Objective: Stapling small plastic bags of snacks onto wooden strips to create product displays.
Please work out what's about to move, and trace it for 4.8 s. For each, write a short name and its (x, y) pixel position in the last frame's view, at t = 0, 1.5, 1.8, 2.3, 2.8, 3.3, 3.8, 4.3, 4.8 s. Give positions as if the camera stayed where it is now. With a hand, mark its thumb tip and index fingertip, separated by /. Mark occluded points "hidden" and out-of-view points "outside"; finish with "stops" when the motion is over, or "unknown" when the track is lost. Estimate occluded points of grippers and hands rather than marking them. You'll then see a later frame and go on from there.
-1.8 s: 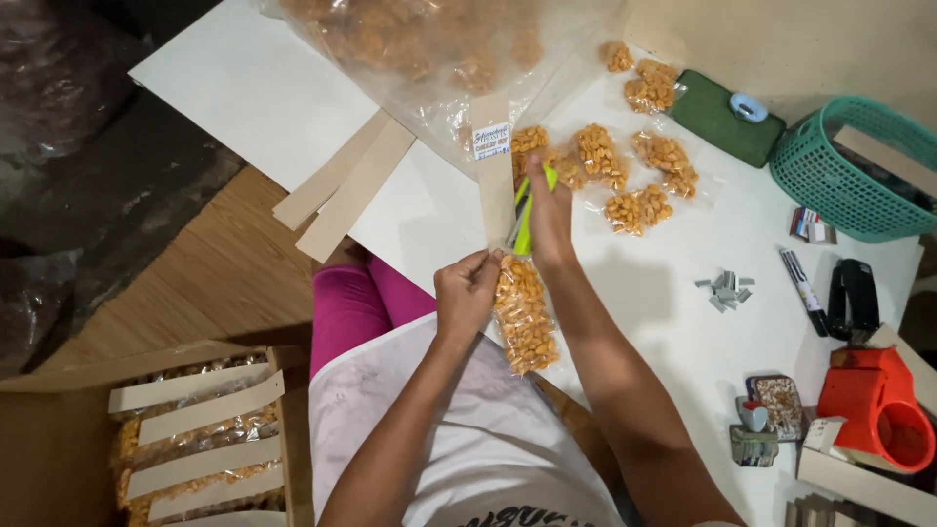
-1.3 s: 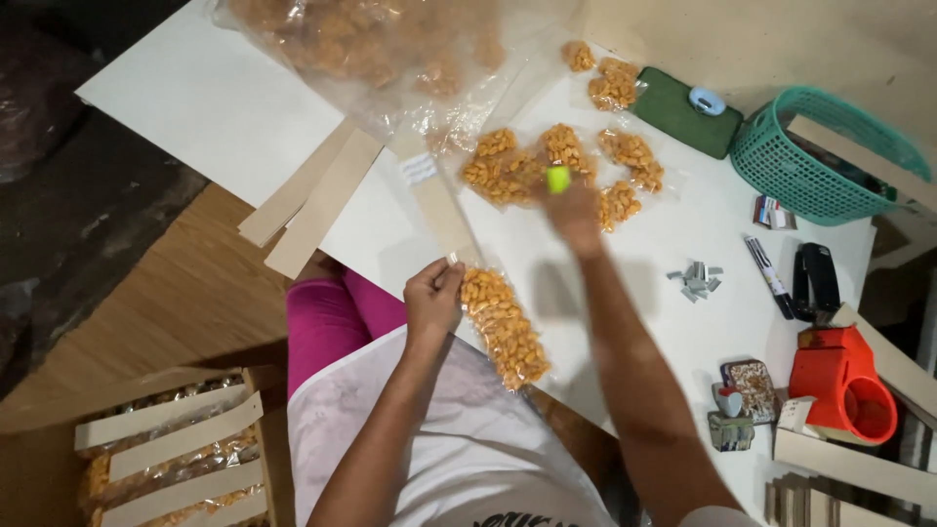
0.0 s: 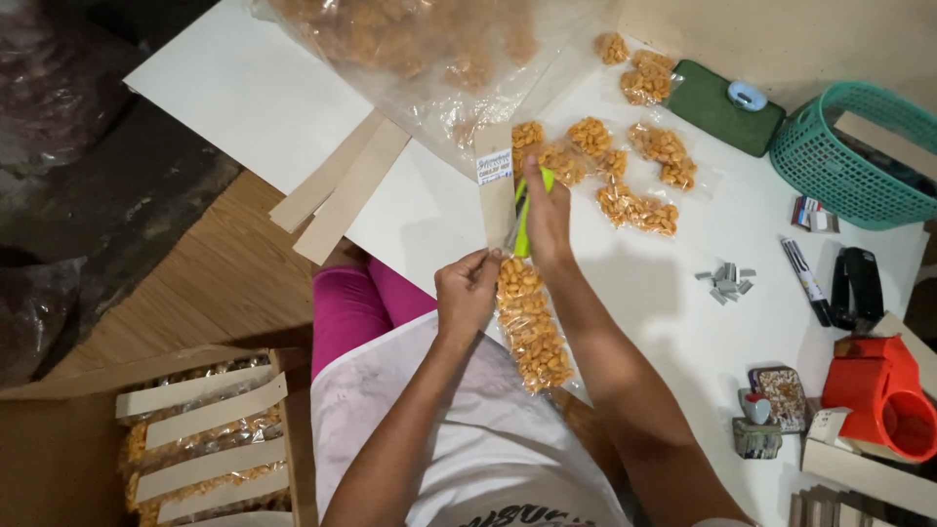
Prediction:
lime green stapler: (527, 212) (533, 213) (543, 193) (532, 209) (632, 227) (551, 221) (533, 197) (621, 180) (548, 208)
labeled wooden strip: (508, 255) (499, 270) (506, 268) (520, 278) (504, 287) (512, 286) (528, 287) (512, 296) (522, 300)
small snack bag: (518, 277) (518, 303) (522, 302) (533, 309) (522, 314) (527, 316) (541, 320) (530, 322) (538, 327)
small snack bag: (618, 205) (508, 267) (515, 269) (522, 276) (507, 279) (516, 288) (532, 292) (516, 295) (526, 298)
small snack bag: (656, 217) (656, 217) (656, 217) (656, 217) (591, 240) (510, 259) (532, 262) (510, 266) (520, 277)
small snack bag: hidden hidden hidden hidden hidden (573, 163) (573, 163) (612, 158) (507, 254)
left hand: (497, 258)/(502, 255) (482, 243)/(491, 255) (490, 248)/(499, 255) (494, 255)/(504, 253) (472, 246)/(471, 244) (481, 241)/(490, 247) (505, 246)/(513, 249) (475, 248)/(481, 252) (478, 247)/(483, 235)
right hand: (537, 155)/(525, 190) (502, 236)/(507, 210) (551, 141)/(548, 170) (529, 158)/(530, 182) (605, 241)/(615, 238) (525, 226)/(527, 225) (532, 137)/(526, 175) (598, 185)/(623, 191) (515, 218)/(521, 208)

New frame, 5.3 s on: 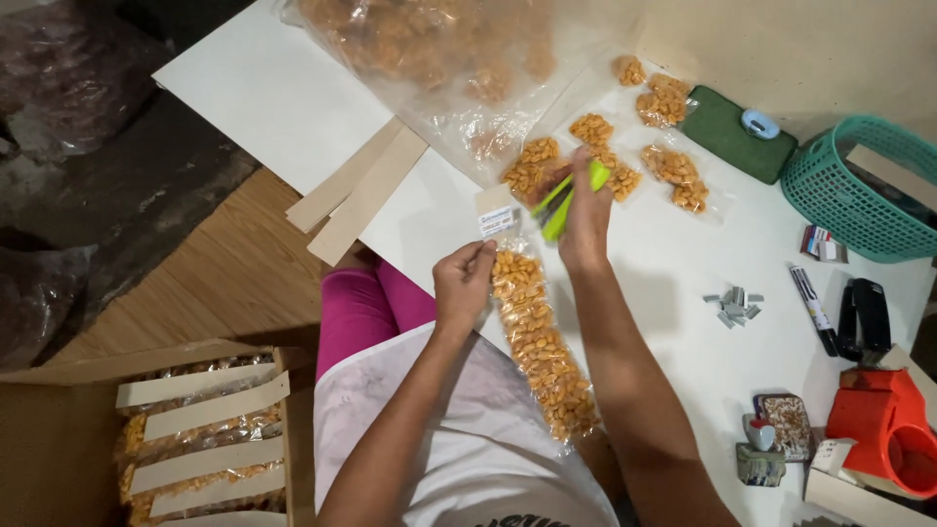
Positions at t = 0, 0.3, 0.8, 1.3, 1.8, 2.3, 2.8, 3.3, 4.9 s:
lime green stapler: (567, 199) (534, 206) (645, 246) (564, 313) (557, 303) (558, 299) (550, 298) (565, 289) (531, 198)
labeled wooden strip: (527, 312) (535, 313) (414, 324) (169, 437) (186, 437) stops
labeled wooden strip: hidden hidden hidden hidden hidden hidden (374, 186) (359, 193) (254, 319)
small snack bag: (515, 269) (527, 273) (388, 365) hidden hidden hidden hidden hidden hidden
left hand: (492, 248)/(499, 250) (508, 255)/(518, 253) (335, 353)/(345, 344) (213, 438)/(208, 397) (454, 280)/(460, 258) (432, 254)/(438, 223) (359, 216)/(354, 215) (341, 226)/(343, 218) (296, 371)/(273, 365)
right hand: (567, 163)/(547, 172) (539, 146)/(524, 184) (661, 189)/(650, 211) (541, 273)/(547, 288) (527, 276)/(554, 301) (528, 278)/(555, 300) (520, 280)/(548, 301) (537, 277)/(549, 287) (549, 205)/(531, 163)

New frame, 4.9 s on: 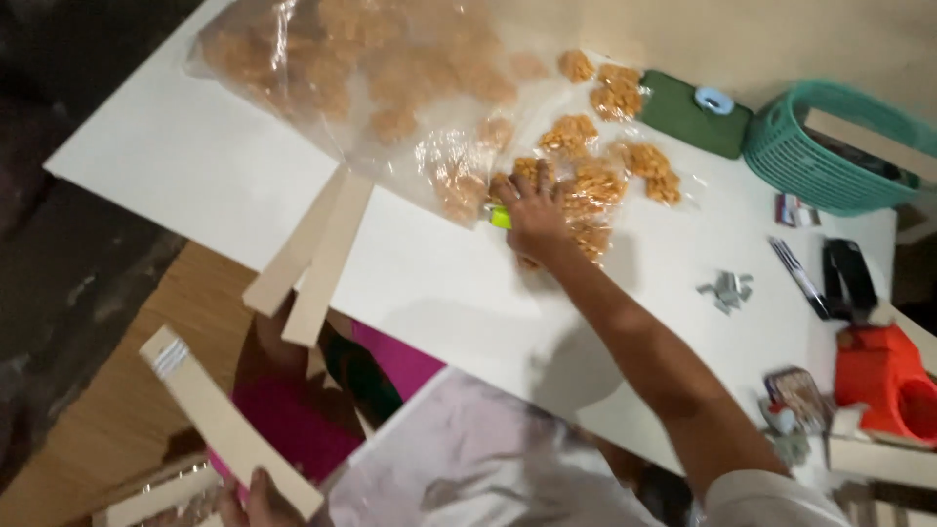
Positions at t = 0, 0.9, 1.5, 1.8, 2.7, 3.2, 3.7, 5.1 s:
lime green stapler: (502, 218) (528, 281) (539, 290) (517, 329) (549, 305) (535, 309) (543, 306) (511, 278)
labeled wooden strip: (231, 425) (343, 267) (416, 184) (390, 208) (556, 253) (421, 200) (444, 231) (412, 247)
small snack bag: hidden hidden (499, 281) (499, 281) (499, 281) (496, 337) (497, 335) (482, 343)
left hand: (293, 468)/(265, 470) (405, 349)/(368, 322) (444, 300)/(435, 294) (440, 304)/(433, 296) (441, 334)/(448, 316) (465, 312)/(461, 299) (474, 327)/(474, 320) (463, 327)/(458, 319)
right hand: (522, 222)/(494, 181) (541, 291)/(535, 259) (527, 311)/(526, 280) (525, 322)/(517, 310) (534, 328)/(529, 314) (496, 325)/(502, 309) (498, 318)/(508, 300) (486, 273)/(511, 266)

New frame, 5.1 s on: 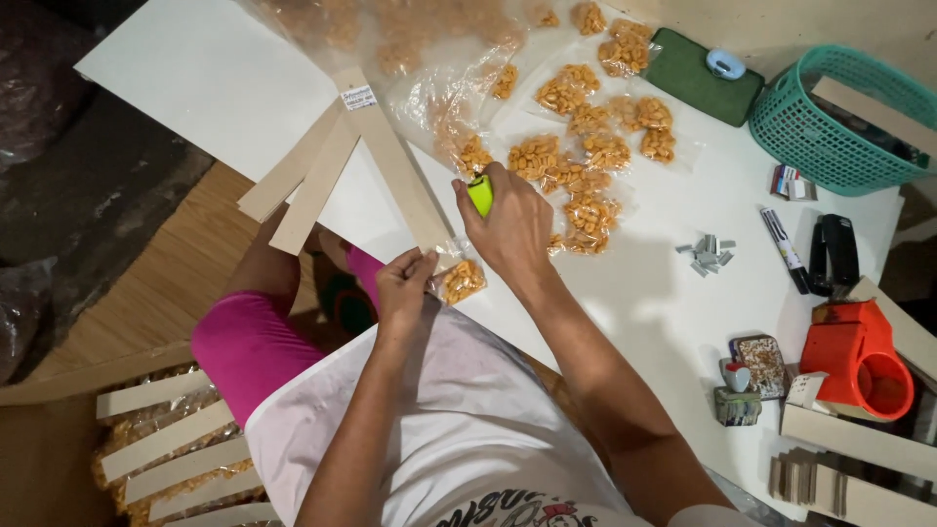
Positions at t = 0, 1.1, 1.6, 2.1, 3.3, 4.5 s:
lime green stapler: (482, 198) (570, 222) (499, 218) (518, 208) (597, 205) (514, 191)
labeled wooden strip: (398, 168) (407, 137) (407, 136) (517, 114) (412, 133) (488, 116)
small snack bag: (461, 280) (467, 269) (475, 286) (491, 283) (483, 274) (505, 288)
small snack bag: (584, 237) (531, 249) (465, 274) (487, 276) (475, 260) (504, 275)
small snack bag: hidden hidden (597, 212) (597, 212) (539, 245) (502, 260)
left hand: (438, 252)/(436, 245) (436, 253)/(435, 237) (445, 247)/(444, 238) (478, 248)/(482, 244) (444, 230)/(443, 222) (489, 244)/(491, 242)
right hand: (457, 188)/(484, 189) (530, 246)/(530, 232) (468, 237)/(473, 220) (525, 133)/(516, 159) (559, 222)/(563, 207) (510, 129)/(504, 165)

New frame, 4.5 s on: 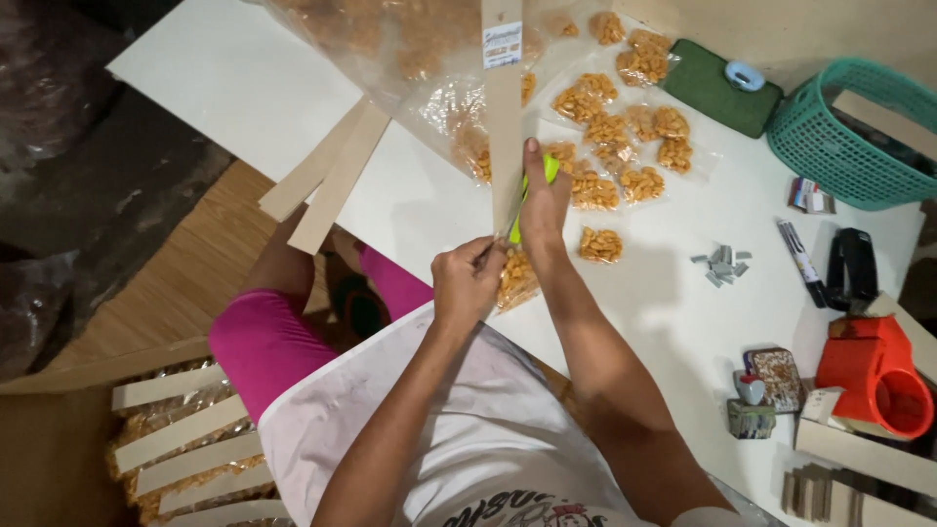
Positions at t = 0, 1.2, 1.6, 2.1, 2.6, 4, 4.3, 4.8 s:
lime green stapler: (529, 199) (532, 233) (537, 206) (563, 223) (572, 281) (500, 198) (501, 191) (560, 191)
labeled wooden strip: (504, 124) (448, 159) (520, 150) (445, 166) (434, 194) (474, 180) (471, 191) (455, 211)
small snack bag: (515, 294) (507, 308) (514, 307) (507, 317) (505, 322) (512, 330) (525, 330) (527, 329)
small snack bag: (515, 281) (501, 293) (515, 293) (500, 303) (497, 307) (508, 315) (519, 315) (519, 315)
small snack bag: (514, 266) (495, 276) (516, 279) (493, 285) (486, 290) (504, 300) stops
small snack bag: (600, 244) (490, 260) (517, 264) (487, 268) (476, 270) (501, 285) stops
small snack bag: hidden hidden hidden (525, 248) (544, 280) (499, 269) (499, 264) (492, 263)
small snack bag: hidden (551, 166) (551, 166) (551, 166) (551, 166) (551, 166) (551, 166) (515, 219)
left hand: (501, 250)/(503, 249) (467, 238)/(472, 237) (504, 246)/(508, 244) (463, 247)/(469, 247) (443, 246)/(444, 237) (477, 253)/(486, 251) (471, 250)/(479, 249) (439, 224)/(455, 235)
right hand: (526, 138)/(519, 173) (500, 240)/(507, 234) (551, 142)/(541, 160) (536, 236)/(547, 219) (556, 298)/(556, 270) (489, 141)/(489, 172) (485, 149)/(491, 171) (531, 207)/(535, 201)

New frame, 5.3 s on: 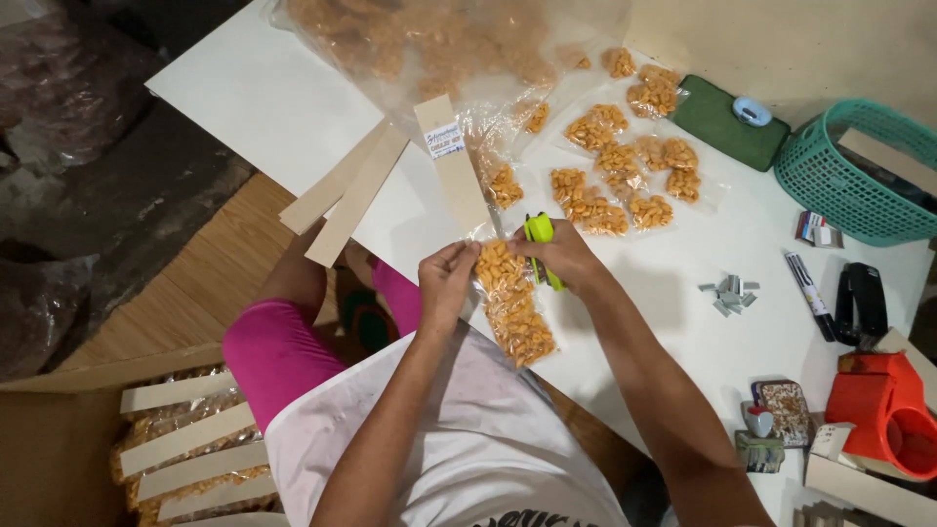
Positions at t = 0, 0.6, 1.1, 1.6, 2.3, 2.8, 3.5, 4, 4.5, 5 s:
lime green stapler: (542, 244) (540, 203) (587, 187) (590, 228) (603, 215) (548, 221) (552, 204) (552, 195) (587, 225) (551, 227)
labeled wooden strip: (471, 217) (513, 208) (484, 240) (482, 249) (484, 242) (489, 241) (517, 239) (505, 246) (489, 262) (494, 255)
small snack bag: (530, 348) (525, 345) (545, 364) (549, 365) (548, 364) (548, 366) (547, 364) (550, 367) (559, 376) (559, 375)
small snack bag: (524, 334) (522, 330) (538, 349) (540, 350) (540, 349) (541, 351) (542, 351) (545, 354) (551, 363) (552, 362)
small snack bag: (517, 316) (521, 314) (531, 332) (532, 332) (532, 332) (534, 335) (538, 336) (538, 339) (542, 349) (543, 347)
small snack bag: (509, 299) (522, 298) (522, 314) (521, 315) (524, 314) (527, 319) (533, 322) (533, 324) stops
small snack bag: (504, 281) (521, 282) (514, 295) (511, 296) (515, 295) (520, 302) (531, 306) (528, 307) (524, 316) (525, 314)
small snack bag: (499, 262) (521, 266) (506, 275) (501, 277) (506, 275) (514, 286) (528, 288) (521, 289) stops
small snack bag: (600, 217) (600, 217) (579, 235) (558, 252) (554, 214) (508, 266) (527, 269) (517, 270) (502, 276) (510, 274)
small snack bag: hidden hidden hidden hidden hidden (609, 228) (609, 228) (609, 228) (537, 242) (504, 254)
left hand: (478, 243)/(484, 244) (504, 242)/(514, 248) (477, 258)/(486, 265) (466, 244)/(472, 247) (480, 250)/(482, 247) (458, 234)/(477, 245) (508, 251)/(511, 251) (494, 251)/(498, 254) (457, 236)/(468, 245) (479, 237)/(485, 242)
right hand: (508, 245)/(516, 240) (541, 139)/(553, 169) (560, 181)/(577, 187) (568, 245)/(571, 239) (576, 220)/(586, 215) (518, 239)/(521, 224) (569, 152)/(547, 180) (529, 166)/(540, 182) (554, 236)/(556, 226) (523, 217)/(528, 220)

